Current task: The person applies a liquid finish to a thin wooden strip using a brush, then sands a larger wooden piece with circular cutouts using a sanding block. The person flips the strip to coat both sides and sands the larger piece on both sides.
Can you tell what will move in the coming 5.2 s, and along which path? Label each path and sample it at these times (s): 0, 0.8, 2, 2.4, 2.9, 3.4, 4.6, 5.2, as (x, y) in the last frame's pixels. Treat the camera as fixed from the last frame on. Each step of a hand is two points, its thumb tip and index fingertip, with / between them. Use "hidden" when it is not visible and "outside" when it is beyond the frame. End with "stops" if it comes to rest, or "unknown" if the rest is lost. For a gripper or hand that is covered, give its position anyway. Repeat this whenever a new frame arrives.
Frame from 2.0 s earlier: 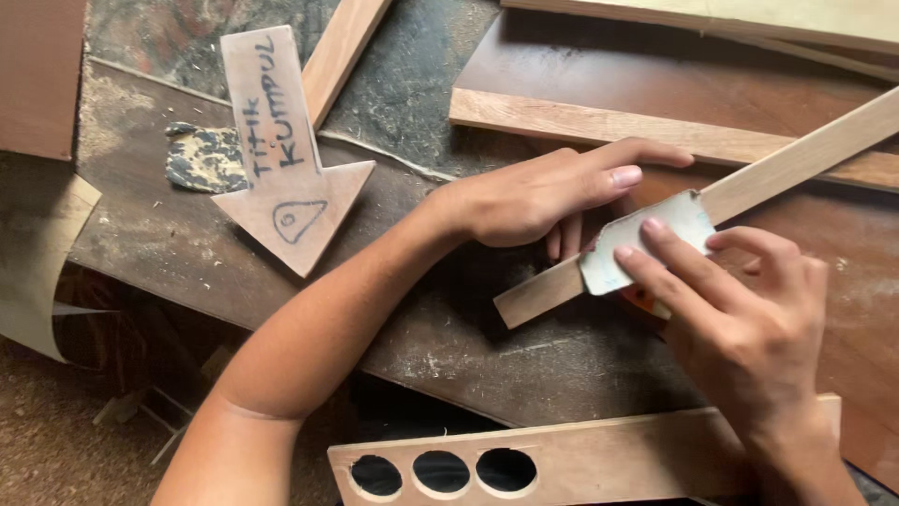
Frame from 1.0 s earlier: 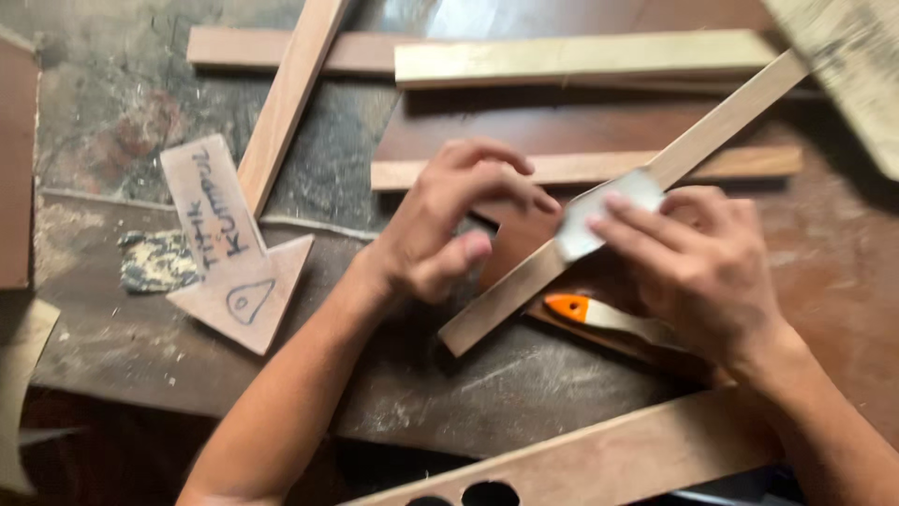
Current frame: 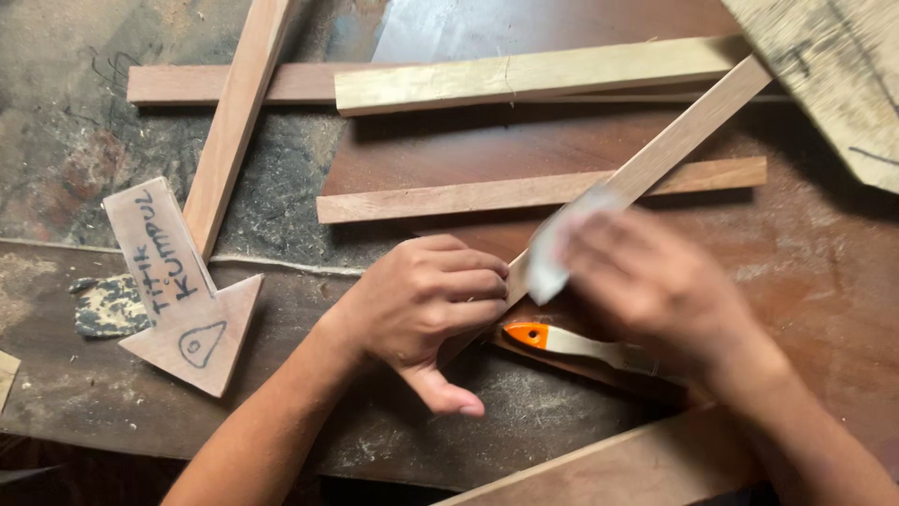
folded white sandpaper piece: (569, 242) (608, 216) (644, 195) (637, 237) (637, 265) (786, 234) (655, 230) (593, 202)
wooden board with three round holes: (604, 475) (604, 475) (611, 456) (597, 445) (561, 438) (543, 312) (542, 260) (524, 224)
thin pinkish wooden strip: (597, 204) (610, 201) (432, 229) stops
left hand: (484, 413)/(487, 309) (531, 425)/(537, 306) outside/(560, 468) (650, 500)/(578, 446) (649, 483)/(582, 432) (625, 290)/(567, 268) (571, 420)/(544, 330) (551, 369)/(519, 304)
right hand: (580, 266)/(545, 241) (624, 259)/(603, 227) (673, 230)/(651, 215) (666, 281)/(639, 249) (664, 305)/(636, 278) (791, 264)/(781, 249) (670, 267)/(651, 248) (609, 235)/(593, 221)

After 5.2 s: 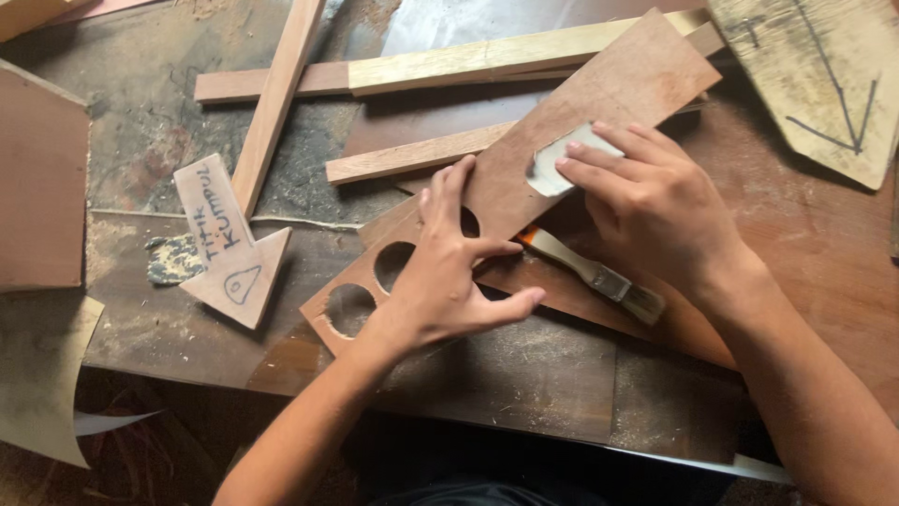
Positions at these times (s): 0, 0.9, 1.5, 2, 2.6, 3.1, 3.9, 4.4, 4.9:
folded white sandpaper piece: (570, 159) (578, 164) (609, 127) (537, 191) (525, 187) (504, 176) (521, 189) (560, 162) (578, 146)
wooden board with three round holes: (513, 183) (519, 190) (512, 186) (519, 190) (514, 184) (512, 186) (519, 191) (537, 186) (531, 189)
left hand: (536, 305)/(512, 257) (476, 273)/(410, 214) (537, 319)/(492, 224) (530, 315)/(488, 236) (514, 313)/(486, 236) (510, 312)/(482, 239) (512, 318)/(484, 240) (516, 318)/(494, 240) (520, 318)/(494, 240)
right hand: (587, 188)/(572, 175) (575, 188)/(555, 177) (632, 159)/(604, 143) (550, 189)/(519, 186) (538, 197)/(505, 188) (519, 203)/(493, 181) (540, 208)/(497, 205) (571, 183)/(533, 175) (589, 166)/(542, 161)

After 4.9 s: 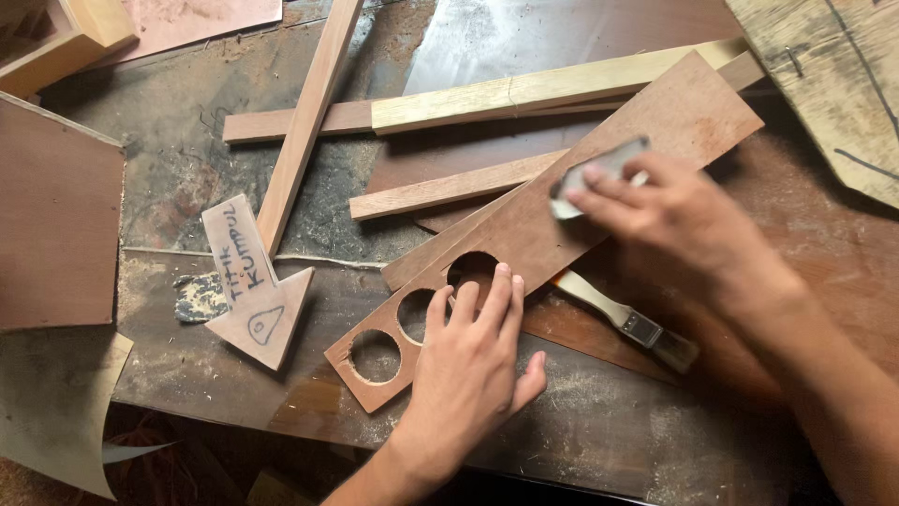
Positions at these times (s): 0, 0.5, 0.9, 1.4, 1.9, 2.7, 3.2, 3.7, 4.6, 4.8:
folded white sandpaper piece: (597, 177) (554, 247) (558, 255) (565, 246) (582, 235) (579, 236) (617, 186) (641, 199) (589, 235) (633, 187)
left hand: (541, 360)/(511, 279) (538, 356)/(513, 287) (535, 353)/(513, 285) (533, 352)/(511, 289) (534, 354)/(515, 285) (534, 353)/(513, 284) (524, 343)/(513, 284) (530, 343)/(511, 287) (544, 356)/(531, 283) (542, 350)/(530, 275)
right hand: (610, 196)/(560, 194) (578, 260)/(535, 250) (582, 268)/(537, 259) (569, 260)/(530, 259) (578, 299)/(565, 264) (562, 274)/(565, 255) (576, 232)/(564, 218) (601, 238)/(591, 217) (571, 274)/(559, 257) (591, 244)/(583, 232)

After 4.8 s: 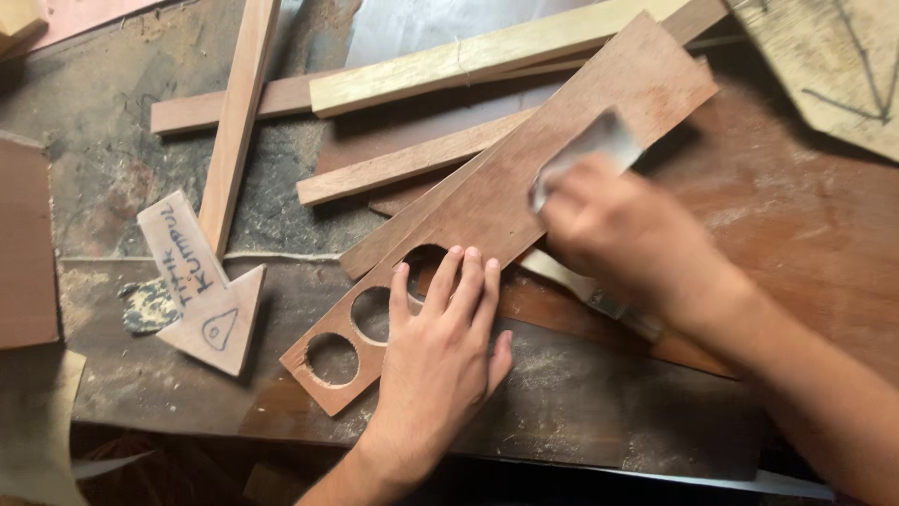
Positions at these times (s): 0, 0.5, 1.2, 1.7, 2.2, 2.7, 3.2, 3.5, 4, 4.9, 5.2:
folded white sandpaper piece: (584, 159) (559, 196) (581, 150) (545, 200) (629, 99) (570, 184) (621, 121) (617, 136) (627, 129) (645, 120) (631, 147)
wooden board with three round holes: (503, 211) (478, 237) (470, 244) (477, 243) (478, 232) (477, 237) (468, 242) (468, 243) (470, 244) (484, 237) (483, 237)
right hand: (547, 222)/(538, 210) (548, 226)/(542, 217) (550, 223)/(547, 214) (552, 239)/(544, 233) (568, 178)/(568, 174) (563, 214)/(556, 206) (595, 199)/(592, 185) (602, 187)/(588, 173) (595, 202)/(582, 184) (610, 183)/(602, 169) (610, 180)/(599, 161)

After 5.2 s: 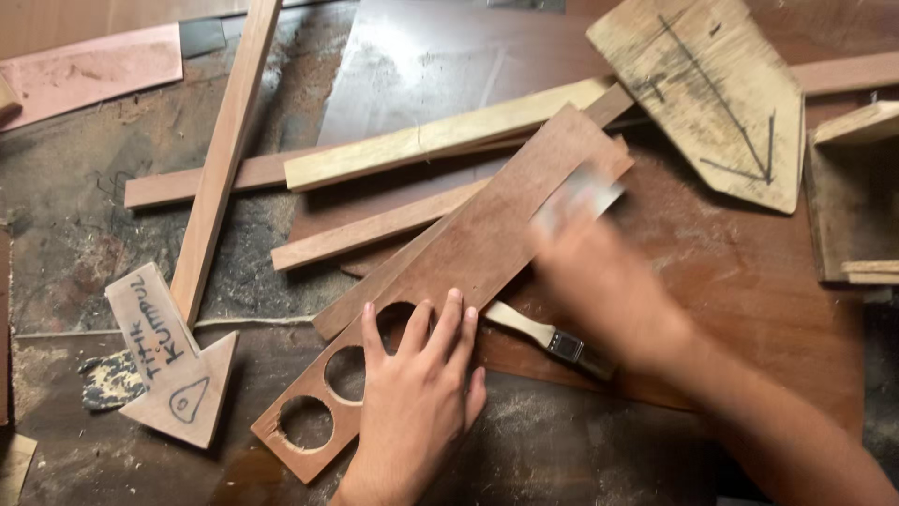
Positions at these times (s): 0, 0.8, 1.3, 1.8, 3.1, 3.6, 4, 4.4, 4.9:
folded white sandpaper piece: (577, 201) (587, 141) (532, 186) (565, 133) (504, 204) (516, 182) (531, 175) (536, 172) (511, 208)
right hand: (562, 229)/(551, 213) (554, 204)/(545, 190) (524, 214)/(527, 195) (530, 186)/(535, 161) (533, 228)/(521, 207) (526, 209)/(514, 191) (534, 219)/(512, 198) (535, 212)/(518, 190) (521, 234)/(499, 210)

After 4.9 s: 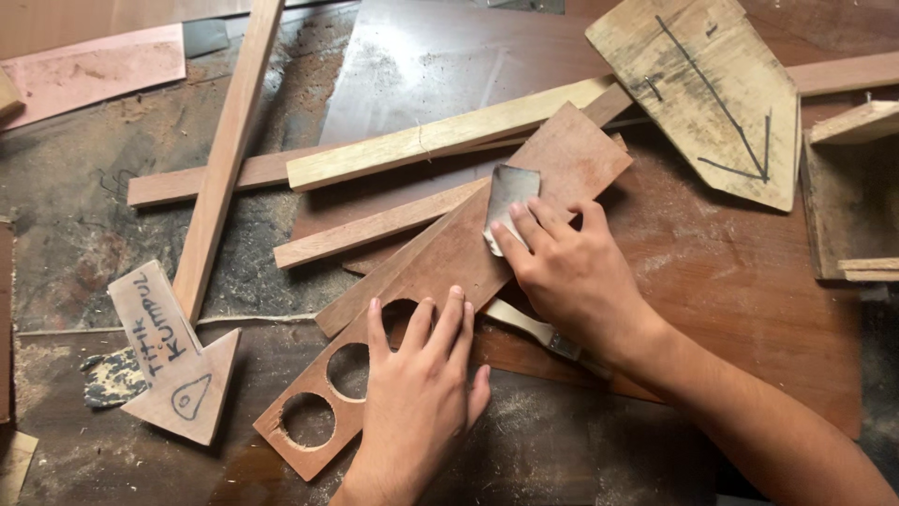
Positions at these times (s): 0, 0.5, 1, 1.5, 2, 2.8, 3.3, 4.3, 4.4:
folded white sandpaper piece: (511, 207) (556, 157) (557, 161) (542, 183) (508, 214) (526, 202) (501, 203) (577, 163) (555, 194)
wooden board with three round holes: (454, 277) (457, 274) (461, 273) (464, 275) (465, 272) (470, 277) (474, 271) (460, 272) (457, 277)
right hand: (522, 233)/(499, 209) (554, 195)/(538, 175) (556, 190)/(555, 191) (536, 217)/(527, 207) (518, 269)/(501, 248) (528, 212)/(497, 209) (507, 238)/(475, 227) (552, 196)/(526, 191) (543, 205)/(512, 205)

